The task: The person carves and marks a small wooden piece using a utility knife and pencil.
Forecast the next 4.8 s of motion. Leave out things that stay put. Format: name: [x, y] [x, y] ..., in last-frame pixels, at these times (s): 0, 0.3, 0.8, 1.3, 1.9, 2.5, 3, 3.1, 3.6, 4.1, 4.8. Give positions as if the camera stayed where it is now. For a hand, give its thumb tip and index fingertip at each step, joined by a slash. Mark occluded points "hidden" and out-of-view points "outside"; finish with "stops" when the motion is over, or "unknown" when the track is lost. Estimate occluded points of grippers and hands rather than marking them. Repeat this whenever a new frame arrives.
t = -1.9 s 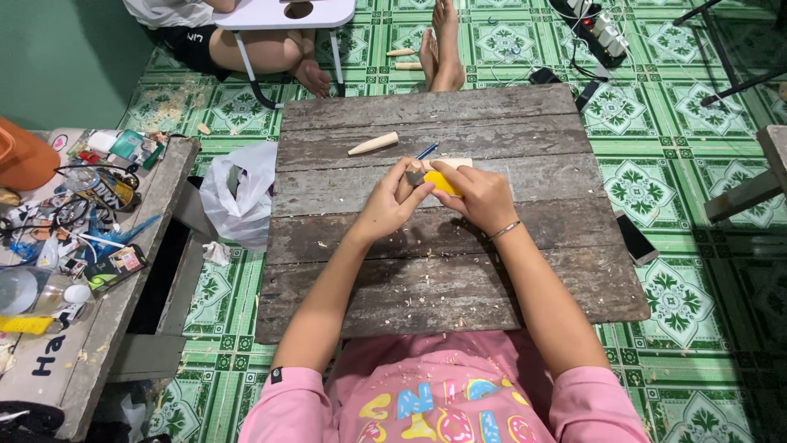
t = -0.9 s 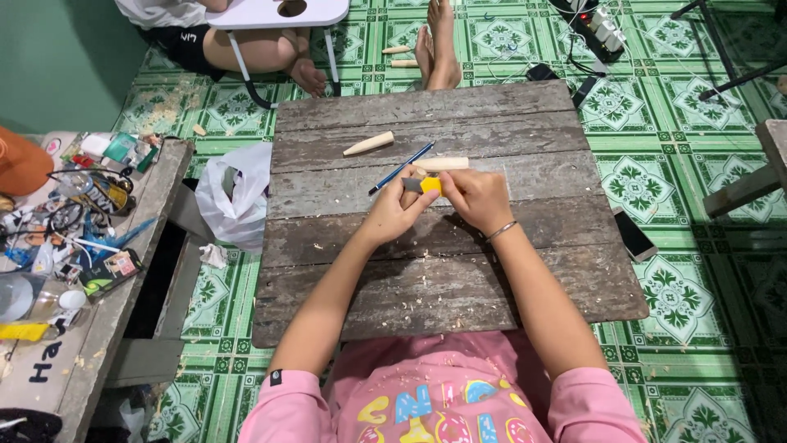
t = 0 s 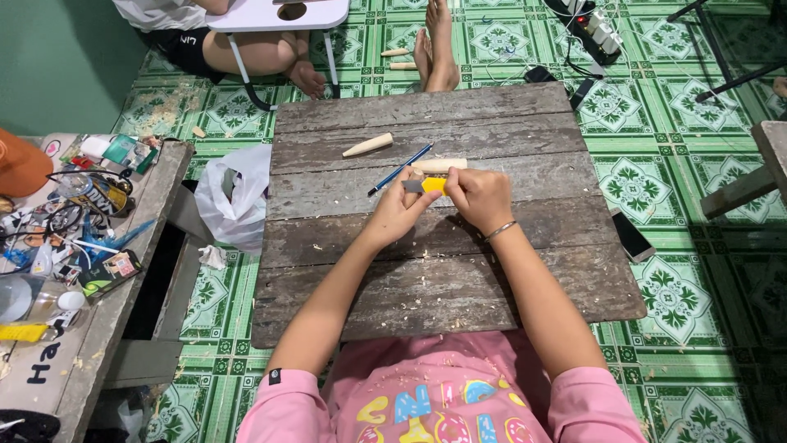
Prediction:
yellow utility knife: [440, 186] [440, 185] [441, 180] [440, 186] [470, 162] [444, 187] [440, 187] [440, 189] [442, 181] stops
left hand: [438, 193]/[424, 187] [437, 193]/[422, 186] [439, 183]/[426, 187] [446, 195]/[431, 189] [433, 185]/[418, 179] [436, 196]/[418, 155] [436, 195]/[417, 178] [441, 199]/[419, 175] [444, 191]/[424, 168] [442, 191]/[415, 162] [445, 184]/[431, 174]
right hand: [451, 170]/[462, 195] [452, 169]/[463, 195] [454, 163]/[460, 192] [452, 170]/[464, 195] [485, 151]/[474, 183] [449, 169]/[462, 196] [451, 169]/[463, 195] [449, 171]/[465, 195] [456, 165]/[467, 194] [453, 168]/[466, 193] [458, 163]/[467, 193]

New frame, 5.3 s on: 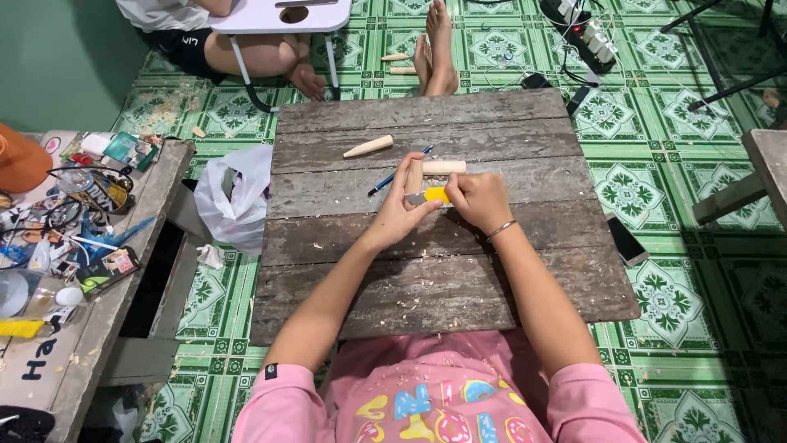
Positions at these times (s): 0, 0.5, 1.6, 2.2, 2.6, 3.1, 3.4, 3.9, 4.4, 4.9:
yellow utility knife: [440, 194] [442, 191] [442, 189] [437, 194] [438, 194] [437, 185] [434, 195] [439, 189] [458, 169] [465, 164]
left hand: [443, 205]/[424, 153] [439, 198]/[417, 149] [439, 202]/[427, 172] [434, 207]/[419, 168] [438, 198]/[420, 155] [435, 192]/[425, 168] [437, 197]/[417, 155] [433, 199]/[421, 176] [433, 193]/[412, 162] [432, 198]/[429, 159]
right hand: [451, 177]/[465, 199] [452, 172]/[465, 197] [454, 172]/[464, 197] [446, 177]/[457, 197] [446, 174]/[455, 196] [451, 170]/[457, 196] [444, 176]/[454, 201] [449, 173]/[459, 197] [468, 157]/[470, 186] [442, 176]/[440, 162]

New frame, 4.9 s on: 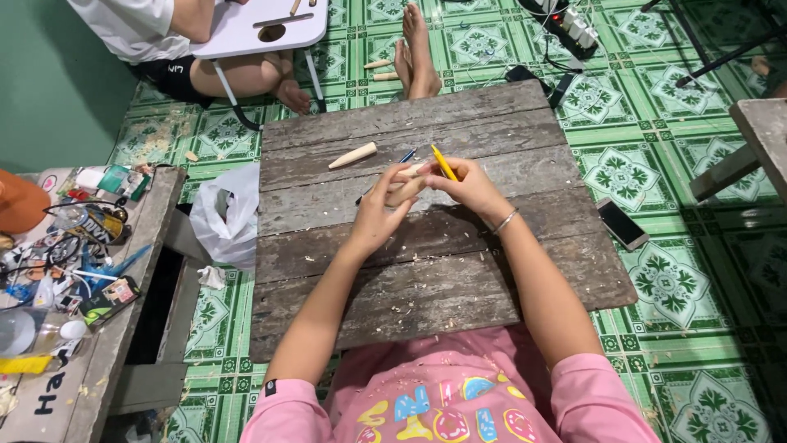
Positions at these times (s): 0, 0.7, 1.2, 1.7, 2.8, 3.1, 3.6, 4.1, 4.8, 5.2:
yellow utility knife: [445, 166] [443, 166] [434, 175] [434, 169] [462, 173] [479, 169] [482, 165] [474, 163] [447, 178] [444, 178]
small carved wooden piece: [407, 190] [423, 184] [416, 185] [418, 186] [412, 184] [414, 184] [413, 183] [414, 182] stops
left hand: [417, 202]/[409, 165] [372, 167]/[351, 140] [403, 194]/[418, 168] [406, 195]/[418, 166] [401, 191]/[409, 164] [399, 192]/[409, 163] [403, 195]/[410, 164] [395, 194]/[410, 164] [406, 196]/[418, 169] [404, 195]/[421, 170]
right hand: [423, 180]/[421, 166] [420, 182]/[420, 166] [417, 194]/[415, 170] [434, 187]/[419, 162] [448, 176]/[425, 167] [478, 178]/[441, 155] [468, 184]/[450, 143] [454, 168]/[431, 153] [423, 191]/[416, 176] [422, 193]/[419, 181]

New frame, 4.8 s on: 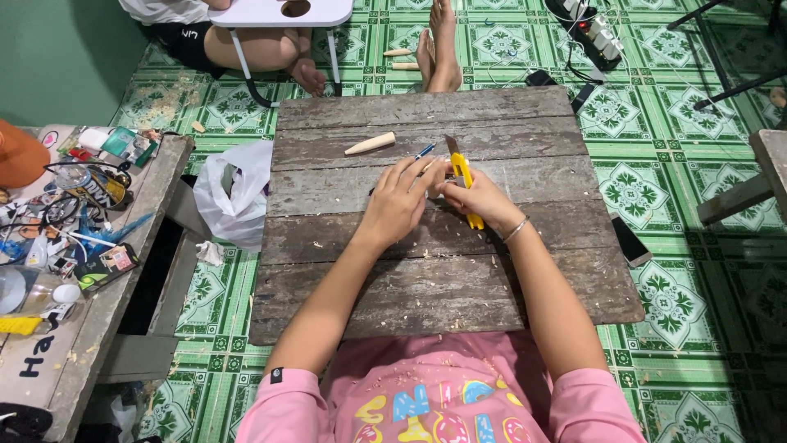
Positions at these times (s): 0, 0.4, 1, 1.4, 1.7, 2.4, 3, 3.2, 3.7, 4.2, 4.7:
yellow utility knife: [464, 177] [461, 177] [466, 177] [480, 173] [485, 168] [484, 161] [458, 160] [460, 162] [460, 177] [444, 186] [443, 185]
small carved wooden piece: [435, 182] [435, 183] [436, 182] [435, 183] [434, 184] [424, 179] [417, 150] [421, 153] [421, 179] [409, 182] [408, 182]
left hand: [422, 191]/[438, 165] [420, 190]/[441, 167] [420, 189]/[441, 168] [417, 187]/[440, 165] [417, 187]/[439, 165] [417, 177]/[415, 157] [391, 155]/[393, 158] [401, 160]/[401, 156] [416, 178]/[422, 167] [416, 177]/[419, 173] [416, 177]/[418, 173]
right hand: [438, 188]/[433, 173] [438, 190]/[435, 178] [438, 193]/[438, 172] [465, 179]/[455, 165] [469, 173]/[462, 170] [489, 137]/[471, 173] [454, 164]/[444, 136] [449, 164]/[447, 128] [434, 177]/[434, 151] [428, 189]/[422, 165] [426, 188]/[421, 162]

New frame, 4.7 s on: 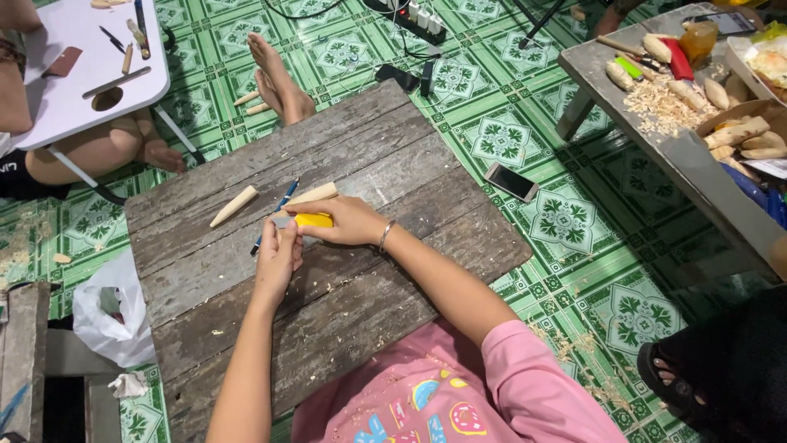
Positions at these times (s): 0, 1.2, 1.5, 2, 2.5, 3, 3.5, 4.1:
left hand: [290, 222]/[293, 216] [303, 224]/[297, 208] [315, 228]/[303, 211] [314, 224]/[302, 207] [309, 225]/[300, 212] [315, 232]/[294, 215] [320, 228]/[306, 217] [317, 226]/[303, 214]
right hand: [298, 231]/[285, 208] [299, 234]/[275, 205] [309, 204]/[290, 193] [319, 202]/[298, 181] [320, 202]/[302, 178] [317, 205]/[298, 191] [316, 204]/[299, 185] [318, 203]/[302, 193]

